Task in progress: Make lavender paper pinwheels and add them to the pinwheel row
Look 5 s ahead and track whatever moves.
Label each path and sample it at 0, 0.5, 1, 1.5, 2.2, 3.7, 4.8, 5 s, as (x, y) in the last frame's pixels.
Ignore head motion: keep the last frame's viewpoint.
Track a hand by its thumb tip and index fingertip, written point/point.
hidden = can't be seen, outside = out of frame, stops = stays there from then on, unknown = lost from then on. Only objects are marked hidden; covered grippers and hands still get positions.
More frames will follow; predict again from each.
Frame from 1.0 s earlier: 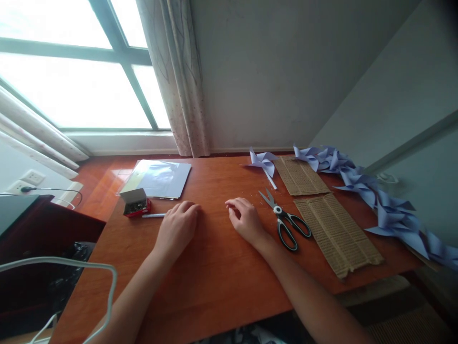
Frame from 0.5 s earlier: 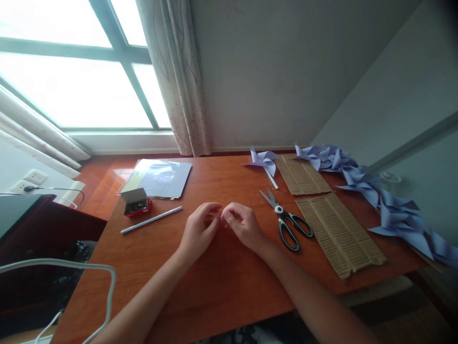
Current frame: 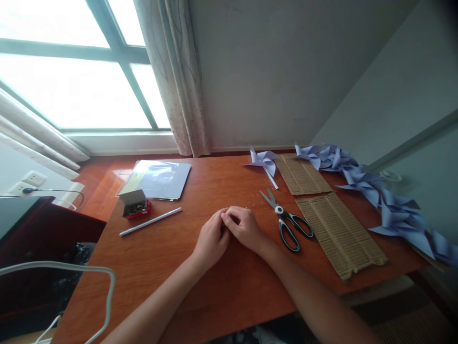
square lavender paper sheet: hidden hidden hidden hidden hidden (181, 173) (232, 194) (230, 194)
left hand: (227, 224)/(234, 214) (227, 224)/(233, 214) (226, 226)/(233, 214) (225, 225)/(233, 214) (211, 212)/(222, 209) (180, 181)/(179, 184) (224, 218)/(229, 216) (220, 217)/(222, 215)
right hand: (222, 215)/(227, 227) (222, 215)/(227, 227) (222, 216)/(226, 228) (222, 216)/(226, 228) (220, 219)/(226, 229) (219, 222)/(224, 230) (234, 207)/(222, 200) (235, 215)/(224, 195)

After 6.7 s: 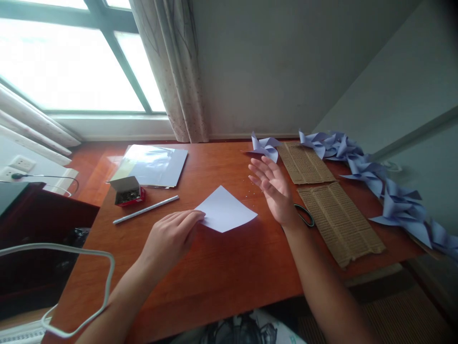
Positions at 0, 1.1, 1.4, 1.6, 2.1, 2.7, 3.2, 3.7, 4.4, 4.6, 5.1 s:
square lavender paper sheet: (223, 209) (234, 215) (219, 231) (218, 231) (222, 236) (220, 238) (219, 241) (227, 234) stops
left hand: (196, 222)/(203, 219) (211, 226)/(222, 221) (195, 255)/(204, 249) (199, 257)/(206, 252) (202, 259)/(207, 256) (236, 288)/(238, 254) (247, 285)/(238, 251) (229, 253)/(224, 228) (224, 222)/(223, 227) stops
right hand: (263, 181)/(263, 159) (273, 172)/(269, 167) (254, 183)/(251, 180) (244, 201)/(239, 196) (231, 260)/(223, 254) (237, 236)/(232, 222) (220, 224)/(213, 217) (229, 221)/(223, 216) (229, 217)/(227, 220) stops

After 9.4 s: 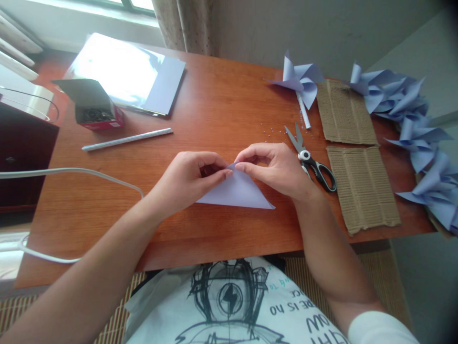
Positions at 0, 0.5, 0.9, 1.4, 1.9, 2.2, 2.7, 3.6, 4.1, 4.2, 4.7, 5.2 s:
left hand: (232, 174)/(229, 178) (233, 174)/(230, 178) (231, 175)/(229, 179) (244, 205)/(244, 191) (246, 227)/(244, 194) (246, 229)/(243, 194) (247, 229)/(243, 195) (261, 264)/(246, 198) (261, 262)/(244, 197) (261, 260)/(245, 198) unknown
right hand: (236, 168)/(234, 168) (236, 168)/(234, 168) (236, 167)/(235, 169) (235, 159)/(233, 163) (234, 158)/(232, 163) (234, 158)/(233, 163) (234, 158)/(233, 163) (234, 160)/(233, 164) (249, 191)/(244, 170) (255, 199)/(246, 178) (267, 206)/(254, 195) (253, 206)/(242, 195)

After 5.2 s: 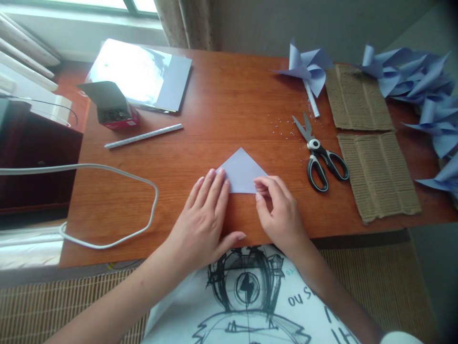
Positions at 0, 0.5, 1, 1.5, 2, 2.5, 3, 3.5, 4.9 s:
square lavender paper sheet: (240, 175) (244, 173) (242, 173) (243, 174) (242, 174) (242, 177) (225, 192) (239, 188) (245, 184)
left hand: (245, 234)/(230, 183) (223, 218)/(233, 193) (256, 242)/(249, 192) (254, 237)/(245, 189) (241, 229)/(239, 197) (220, 218)/(221, 186) (218, 225)/(227, 217) (217, 215)/(226, 214) (228, 204)/(238, 169)
right hand: (262, 194)/(251, 184) (262, 192)/(258, 180) (268, 187)/(263, 176) (266, 178)/(262, 164) (268, 179)/(270, 158) (267, 188)/(261, 184) (237, 235)/(230, 219) (245, 217)/(231, 205) (257, 188)/(251, 169)

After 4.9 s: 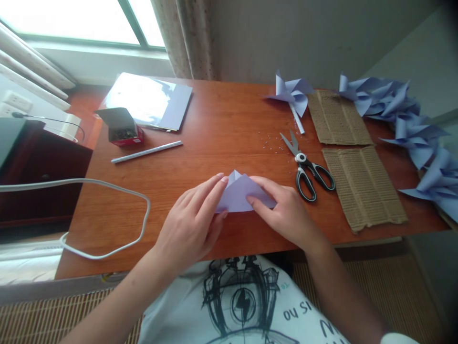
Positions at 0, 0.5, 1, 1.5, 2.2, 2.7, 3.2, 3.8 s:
square lavender paper sheet: (237, 195) (238, 187) (241, 195) (236, 195) (233, 187) (231, 187) (229, 189) (236, 201)
left hand: (222, 214)/(230, 181) (231, 218)/(232, 184) (214, 212)/(223, 208) (206, 218)/(211, 218) (236, 217)/(241, 194) (247, 225)/(243, 193) (248, 225)/(243, 192) (232, 182)/(230, 186)
right hand: (249, 198)/(242, 181) (251, 196)/(238, 190) (258, 219)/(245, 215) (258, 216)/(249, 213) (254, 189)/(247, 182) (238, 177)/(234, 166) (231, 172)/(231, 173) (231, 179)/(231, 181)

